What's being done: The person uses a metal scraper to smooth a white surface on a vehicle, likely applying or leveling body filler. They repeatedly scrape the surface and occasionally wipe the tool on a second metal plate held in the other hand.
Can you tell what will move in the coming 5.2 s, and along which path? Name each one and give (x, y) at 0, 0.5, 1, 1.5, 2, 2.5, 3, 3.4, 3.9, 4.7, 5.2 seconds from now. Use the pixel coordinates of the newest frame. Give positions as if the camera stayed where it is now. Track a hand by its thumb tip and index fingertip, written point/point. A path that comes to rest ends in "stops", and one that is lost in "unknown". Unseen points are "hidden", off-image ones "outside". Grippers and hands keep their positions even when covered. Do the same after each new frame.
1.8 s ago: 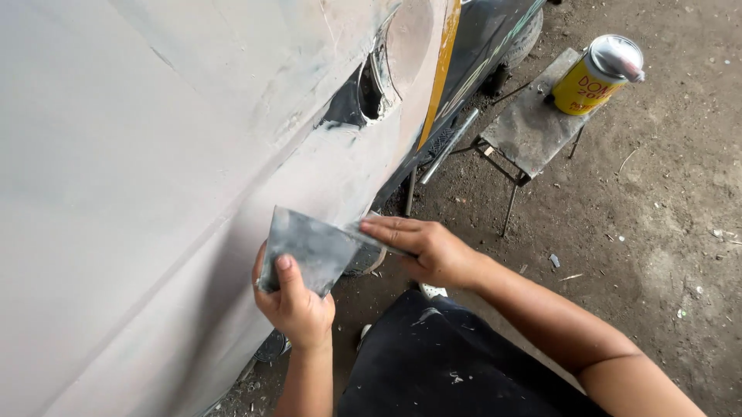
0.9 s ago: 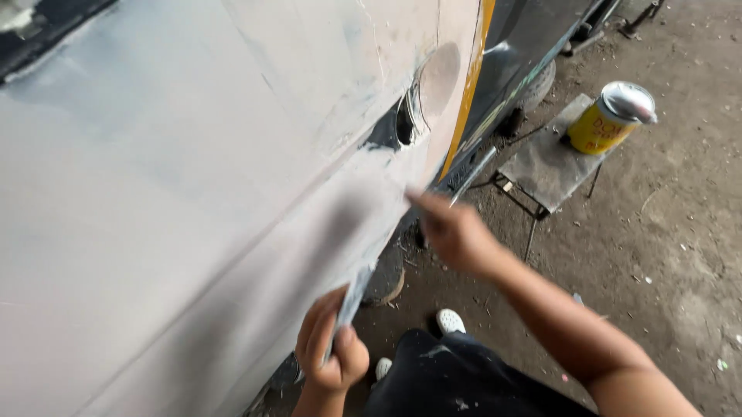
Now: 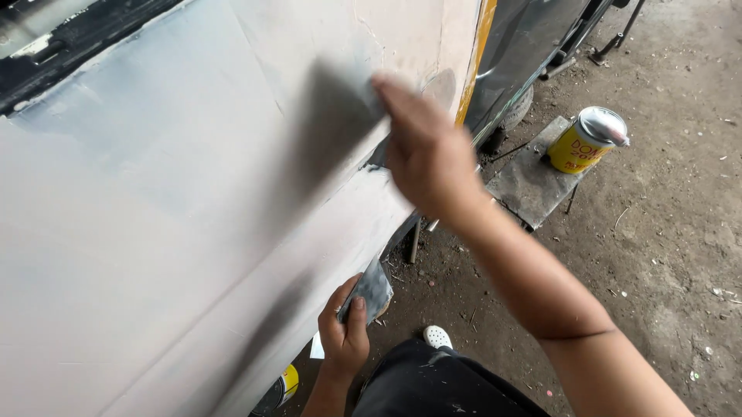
small metal scraper plate: (369, 293) (366, 289) (350, 277) (362, 287) (296, 356) (286, 372) (313, 353) (320, 351) (302, 340) (372, 306) (445, 326)
large metal scraper plate: (384, 95) (400, 62) (392, 265) (393, 287) (325, 188) (254, 196) (243, 256) (260, 244) (375, 305) (428, 314) (472, 295)
left hand: (357, 299)/(359, 277) (350, 298)/(351, 276) (318, 284)/(317, 261) (355, 293)/(348, 273) (278, 374)/(268, 352) (267, 387)/(262, 366) (303, 369)/(298, 346) (304, 360)/(305, 337) (288, 364)/(272, 338) (379, 305)/(377, 296) (452, 333)/(437, 321)
right hand: (397, 116)/(382, 78) (410, 74)/(393, 43) (409, 276)/(379, 255) (415, 307)/(388, 306) (340, 190)/(325, 171) (284, 219)/(264, 195) (278, 253)/(238, 241) (300, 241)/(260, 240) (395, 313)/(369, 307) (424, 315)/(401, 304) (455, 280)/(444, 270)

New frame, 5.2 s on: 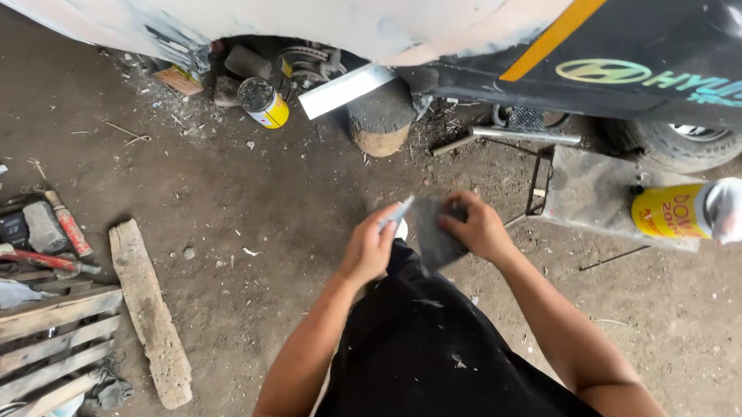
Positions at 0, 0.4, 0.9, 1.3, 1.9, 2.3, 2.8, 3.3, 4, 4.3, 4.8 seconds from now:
small metal scraper plate: (397, 214) (403, 242) (461, 272) (524, 265) (628, 253) (592, 232) (588, 237) (592, 243) (547, 277) (583, 272) (526, 305)
large metal scraper plate: (437, 233) (452, 275) (462, 311) (529, 337) (582, 272) (549, 238) (567, 265) (563, 272) (542, 261) (528, 256) (514, 240)
left hand: (393, 222)/(397, 205) (399, 246)/(405, 232) (444, 257)/(440, 255) (551, 304)/(547, 287) (512, 252)/(499, 265) (594, 269)/(580, 238) (595, 269)/(583, 243) (563, 272)/(558, 225) (540, 277)/(532, 219) (513, 263)/(529, 213) (512, 260)/(514, 220)
right hand: (444, 210)/(449, 197) (452, 277)/(451, 265) (465, 285)/(462, 278) (522, 318)/(520, 309) (650, 262)/(608, 248) (623, 248)/(573, 230) (617, 254)/(586, 231) (601, 268)/(587, 274) (562, 276)/(578, 244) (564, 295)/(570, 240) (524, 305)/(530, 271)

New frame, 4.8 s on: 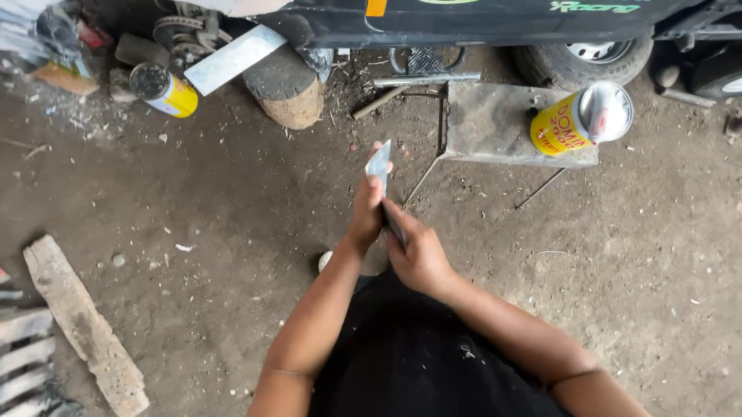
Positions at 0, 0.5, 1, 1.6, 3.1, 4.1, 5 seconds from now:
small metal scraper plate: (394, 226) (455, 152) (381, 217) (452, 144) (428, 239) (464, 226) (458, 152)
large metal scraper plate: (379, 166) (395, 198) (393, 160) (406, 201) (438, 208) (475, 201) (497, 120)
left hand: (372, 182)/(384, 149) (391, 208)/(391, 194) (398, 188)/(388, 152) (408, 218)/(420, 184) (433, 204)/(430, 201) (466, 204)/(457, 199) (452, 174)/(438, 159)
right hand: (396, 227)/(390, 190) (445, 160)/(445, 145) (403, 228)/(376, 196) (462, 148)/(478, 116) (437, 222)/(446, 229) (469, 220)/(479, 221) (529, 148)/(498, 120)

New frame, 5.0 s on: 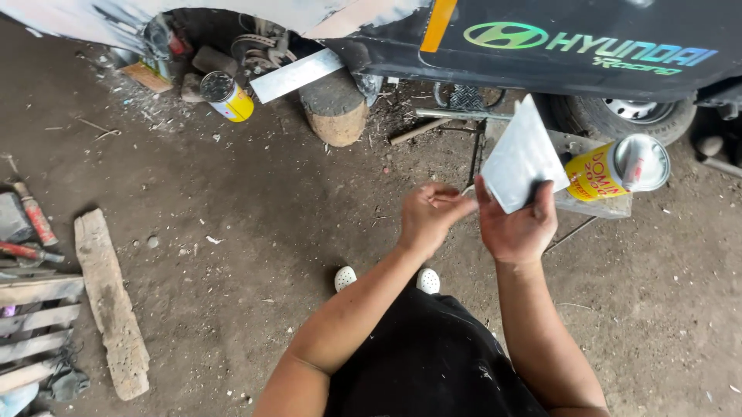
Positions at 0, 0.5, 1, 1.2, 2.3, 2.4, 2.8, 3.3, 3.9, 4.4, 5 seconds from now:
small metal scraper plate: (482, 183) (483, 139) (448, 138) (487, 146) (417, 163) (419, 165) (422, 173) (424, 171) (406, 239) (418, 191) (411, 225)
large metal scraper plate: (523, 156) (464, 181) (463, 182) (465, 179) (410, 206) (413, 202) (415, 219) (415, 209) (470, 205) (418, 210) (452, 192)
left hand: (473, 203)/(460, 188) (427, 170)/(418, 166) (466, 201)/(457, 143) (373, 180)/(397, 148) (413, 174)/(429, 146) (409, 169)/(425, 148) (404, 165)/(433, 164) (408, 174)/(435, 161) (403, 203)/(417, 207) (390, 186)/(415, 185) (415, 215)/(425, 198)
right hand: (552, 185)/(523, 156) (503, 199)/(477, 175) (470, 200)/(461, 193) (487, 199)/(466, 183) (414, 207)/(425, 187) (407, 207)/(423, 183) (411, 224)/(425, 194) (424, 210)/(429, 187) (455, 221)/(464, 190) (417, 228)/(425, 196) (455, 200)/(465, 180)

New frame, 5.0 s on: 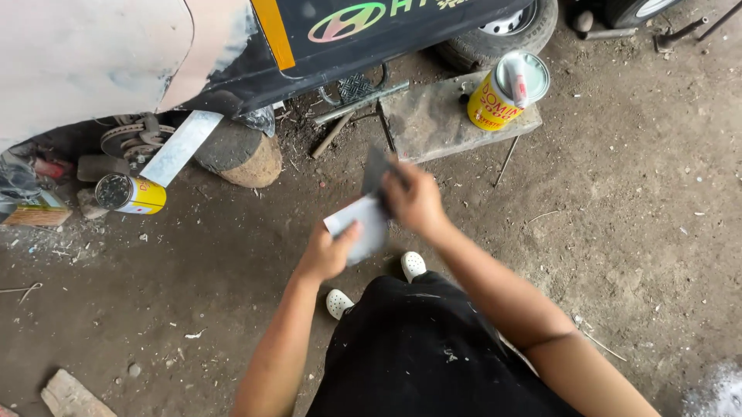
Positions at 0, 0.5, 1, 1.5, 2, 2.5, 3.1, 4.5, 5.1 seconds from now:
small metal scraper plate: (358, 228) (353, 212) (326, 191) (392, 223) (405, 215) (412, 147) (329, 196) (208, 75) (216, 73)
large metal scraper plate: (380, 176) (402, 193) (390, 244) (421, 250) (435, 249) (391, 193) (261, 209) (183, 189) (184, 195)
left hand: (354, 219)/(359, 196) (348, 218)/(349, 198) (338, 210)/(341, 191) (359, 202)/(371, 191) (377, 222)/(373, 223) (354, 213)/(353, 217) (259, 227)/(271, 220) (169, 202)/(169, 203) (172, 208)/(174, 204)
right hand: (387, 182)/(386, 158) (407, 203)/(405, 189) (387, 222)/(387, 219) (404, 233)/(403, 223) (419, 212)/(421, 215) (433, 150)/(411, 153) (339, 196)/(330, 197) (211, 76)/(220, 73) (218, 75)/(227, 72)

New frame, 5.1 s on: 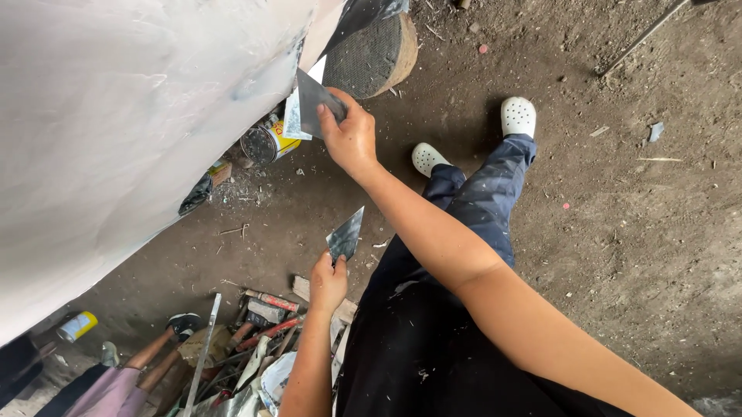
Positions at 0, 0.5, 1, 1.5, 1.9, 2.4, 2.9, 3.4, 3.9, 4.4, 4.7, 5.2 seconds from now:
small metal scraper plate: (317, 103) (323, 154) (330, 103) (321, 121) (331, 115) (327, 103) (326, 101) (329, 150) (323, 110) (322, 184) (355, 170) (400, 226)
large metal scraper plate: (345, 235) (346, 232) (348, 238) (347, 237) (351, 241) (350, 247) (354, 237) (338, 220) (336, 220) (329, 235) (335, 219) (381, 184)
left hand: (342, 256)/(341, 247) (343, 254)/(340, 249) (342, 258)/(340, 247) (342, 260)/(340, 253) (345, 260)/(342, 253) (344, 267)/(341, 254) (347, 257)/(346, 251) (335, 240)/(332, 242) (332, 238)/(332, 234) (325, 245)/(321, 242) (332, 239)/(323, 219) (356, 191)/(363, 204)
right hand: (321, 106)/(326, 91) (326, 166)/(323, 153) (338, 106)/(338, 93) (330, 122)/(329, 111) (338, 121)/(339, 105) (334, 108)/(335, 95) (333, 109)/(333, 94) (339, 155)/(330, 141) (328, 112)/(332, 95) (333, 179)/(329, 168) (359, 182)/(356, 163) (413, 225)/(405, 212)

